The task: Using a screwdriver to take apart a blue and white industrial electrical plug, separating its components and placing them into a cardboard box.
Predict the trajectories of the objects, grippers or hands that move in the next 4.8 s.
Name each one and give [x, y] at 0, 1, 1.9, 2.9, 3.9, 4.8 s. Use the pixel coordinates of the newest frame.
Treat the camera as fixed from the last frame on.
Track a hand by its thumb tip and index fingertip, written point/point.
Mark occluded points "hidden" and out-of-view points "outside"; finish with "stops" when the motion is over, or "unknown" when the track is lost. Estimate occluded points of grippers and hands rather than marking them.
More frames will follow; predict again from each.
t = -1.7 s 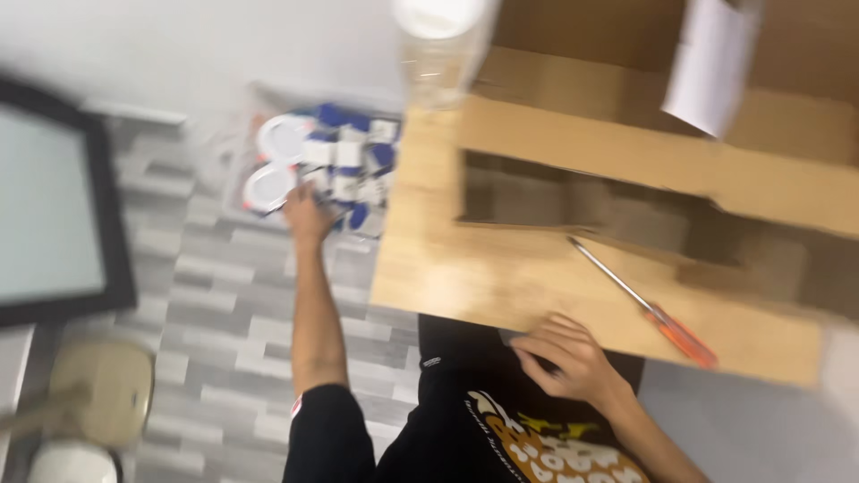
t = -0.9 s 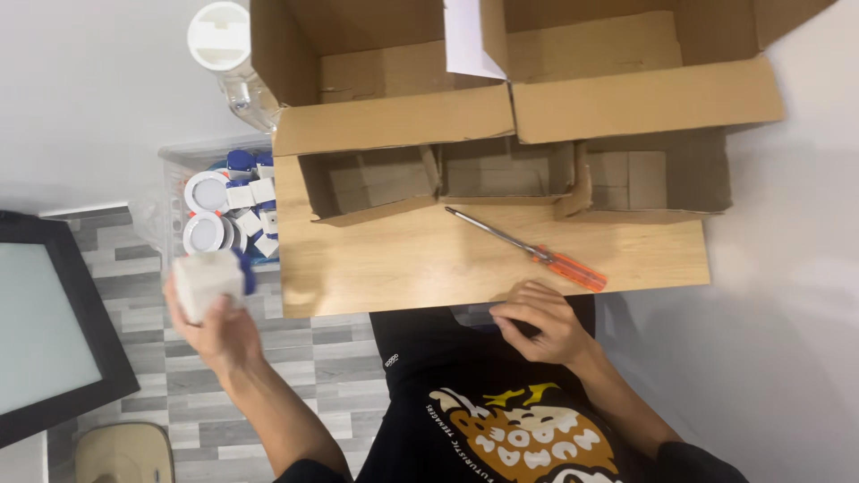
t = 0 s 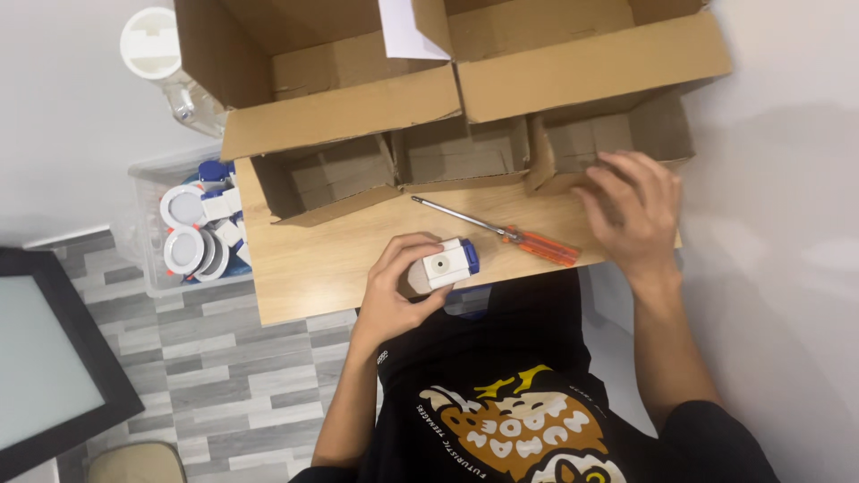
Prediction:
small white threaded cap: [439, 264] [440, 265] hidden [435, 261] hidden [449, 165]
left hand: [453, 287]/[443, 248] [451, 268]/[439, 253] [442, 274]/[456, 263] [455, 271]/[448, 248] [439, 270]/[447, 268] [453, 208]/[433, 205]
right hand: [582, 184]/[590, 169] [442, 276]/[446, 241] [444, 278]/[450, 242] [446, 281]/[450, 243] [446, 282]/[449, 243] [453, 294]/[467, 243]

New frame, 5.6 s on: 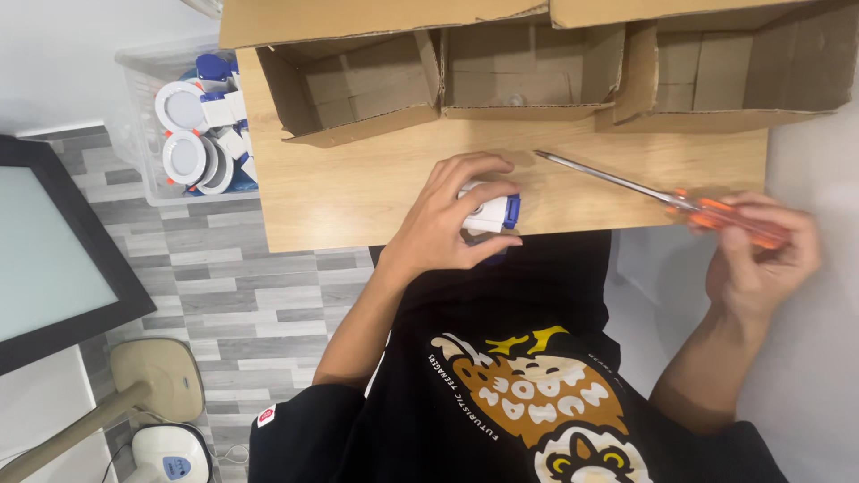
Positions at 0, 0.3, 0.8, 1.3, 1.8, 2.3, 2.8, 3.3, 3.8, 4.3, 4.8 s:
orange-handled screwdriver: [666, 199] [659, 244] [638, 239] [629, 245] [627, 237] [629, 240] [625, 245] [624, 245] [632, 241] [629, 246] [627, 247]
right hand: [728, 225]/[748, 214] [745, 250]/[744, 241] [722, 246]/[721, 234] [688, 247]/[681, 241] [677, 268]/[694, 231] [686, 255]/[691, 241] [680, 246]/[675, 234] [699, 229]/[669, 239] [679, 264]/[705, 250] [685, 250]/[681, 239] [702, 232]/[677, 242]

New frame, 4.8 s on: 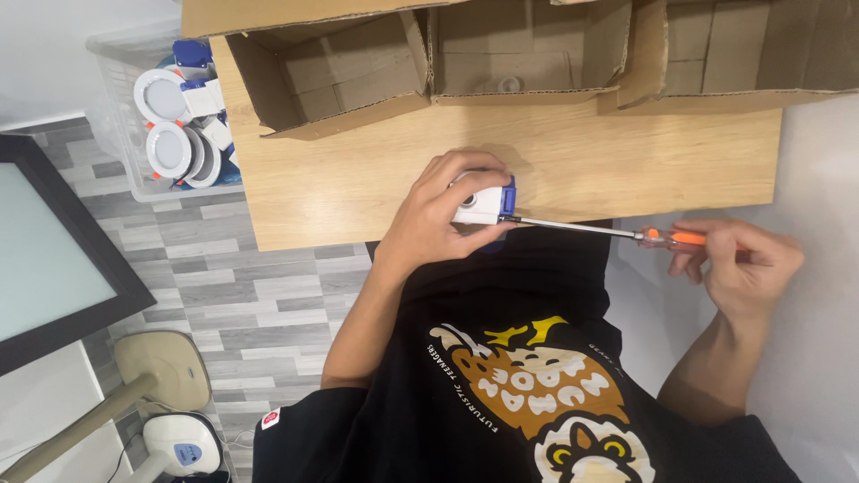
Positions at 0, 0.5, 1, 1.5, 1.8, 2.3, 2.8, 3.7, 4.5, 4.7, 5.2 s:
blue and white industrial plug: [483, 199] [484, 198] [484, 198] [483, 198] [484, 197] [485, 198] [485, 197] [486, 202] [486, 202] [487, 201] [488, 182]
orange-handled screwdriver: [631, 235] [640, 236] [634, 234] [633, 233] [637, 227] [639, 229] [651, 221] [676, 209] [696, 202] [683, 195] [654, 211]
small open cardboard box: [333, 74] [333, 74] [333, 74] [333, 74] [333, 74] [333, 74] [333, 74] [309, 72] stops
small metal screw: hidden hidden hidden hidden hidden [518, 215] hidden hidden [322, 75] stops
left hand: [515, 220]/[506, 182] [514, 219]/[506, 182] [516, 219]/[507, 181] [515, 219]/[509, 181] [516, 220]/[507, 180] [518, 220]/[509, 180] [523, 213]/[524, 213] [372, 113]/[327, 104] [513, 186]/[497, 166] [521, 235]/[501, 173] [505, 197]/[504, 185]
right hand: [711, 218]/[683, 229] [692, 256]/[714, 240] [686, 241]/[692, 223] [690, 231]/[683, 221] [679, 260]/[702, 221] [686, 257]/[714, 255] [702, 249]/[731, 250] [733, 239]/[759, 241] [766, 235]/[778, 216] [755, 222]/[764, 209] [728, 227]/[737, 216]

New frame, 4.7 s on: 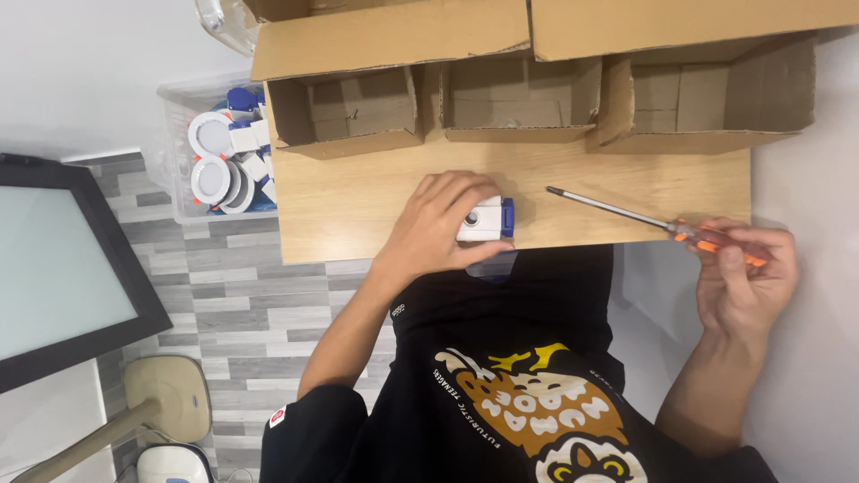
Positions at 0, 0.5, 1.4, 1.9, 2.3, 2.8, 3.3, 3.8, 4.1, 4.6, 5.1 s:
orange-handled screwdriver: [664, 224] [639, 238] [627, 237] [623, 241] [622, 244] [622, 241] [628, 241] stops
left hand: [514, 248]/[497, 195] [502, 217]/[500, 205] [514, 227]/[507, 197] [513, 228]/[508, 197] [512, 227]/[509, 198] [514, 228]/[508, 197] [514, 228]/[509, 195] [512, 227]/[507, 197] [513, 227]/[508, 196] [513, 226]/[508, 195] [517, 235]/[507, 197]
right hand: [728, 248]/[737, 237] [706, 253]/[713, 243] [689, 243]/[690, 233] [668, 263]/[681, 242] [682, 236]/[664, 246] [677, 264]/[674, 233] [675, 261]/[692, 244] [670, 256]/[675, 243] [667, 270]/[683, 241] [680, 265]/[693, 251] [679, 254]/[672, 245]

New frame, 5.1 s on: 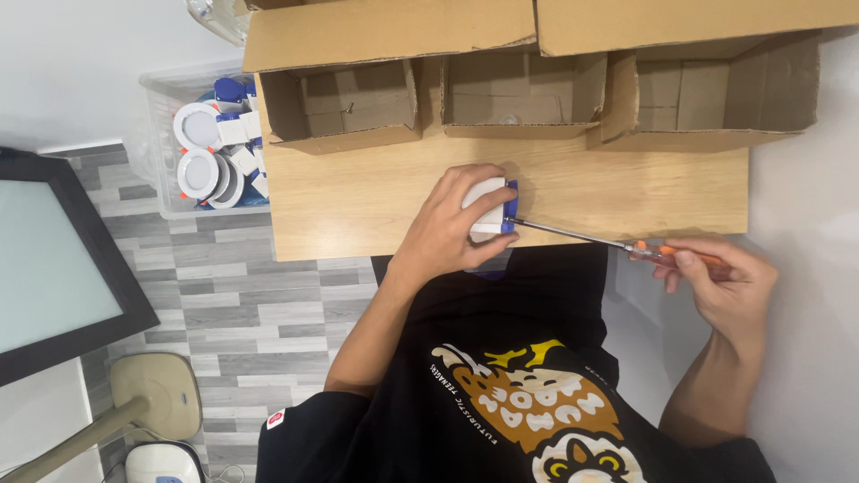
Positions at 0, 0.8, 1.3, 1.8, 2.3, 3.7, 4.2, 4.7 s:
blue and white industrial plug: [490, 207] [491, 206] [495, 211] [491, 211] [488, 211] [483, 204] [481, 196] [494, 188]
orange-handled screwdriver: [627, 246] [627, 230] [625, 217] [628, 220] [626, 219] [661, 214] [655, 202] [656, 215]
small metal screw: hidden hidden hidden [511, 217] [512, 217] hidden [350, 107] [350, 107]
left hand: [521, 233]/[512, 194] [509, 218]/[513, 193] [504, 225]/[518, 192] [502, 226]/[511, 195] [497, 224]/[509, 196] [395, 121]/[384, 119] [513, 224]/[501, 167] [522, 213]/[512, 174]
right hand: [680, 252]/[673, 243] [677, 227]/[678, 229] [685, 205]/[674, 203] [673, 234]/[676, 212] [673, 233]/[687, 226] [723, 239]/[731, 235] [718, 232]/[737, 219] [748, 225]/[744, 216]

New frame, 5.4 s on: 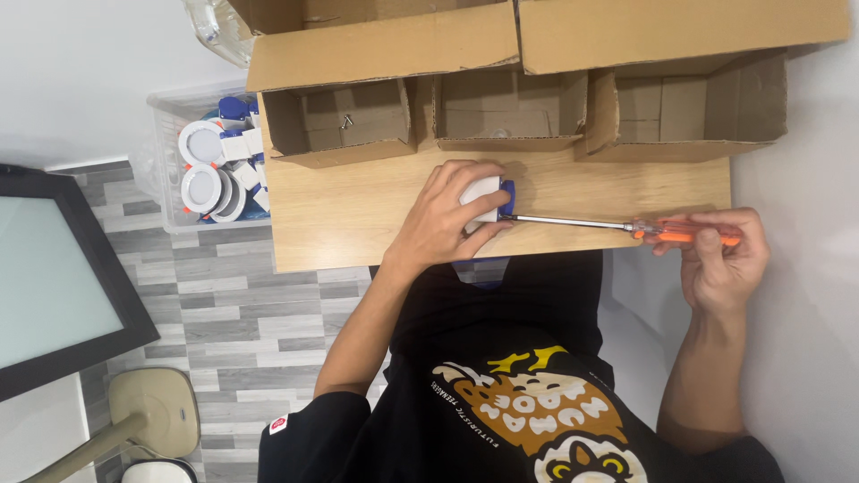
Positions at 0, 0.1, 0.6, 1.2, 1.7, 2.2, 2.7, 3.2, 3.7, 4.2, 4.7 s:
right hand: [706, 227]/[699, 223] [702, 224]/[695, 221] [694, 219]/[670, 239] [662, 255]/[677, 251] [661, 245]/[663, 235] [677, 224]/[661, 235] [667, 257]/[690, 236] [668, 234]/[684, 225] [675, 226]/[668, 241] [664, 249]/[682, 220] [673, 239]/[675, 229]

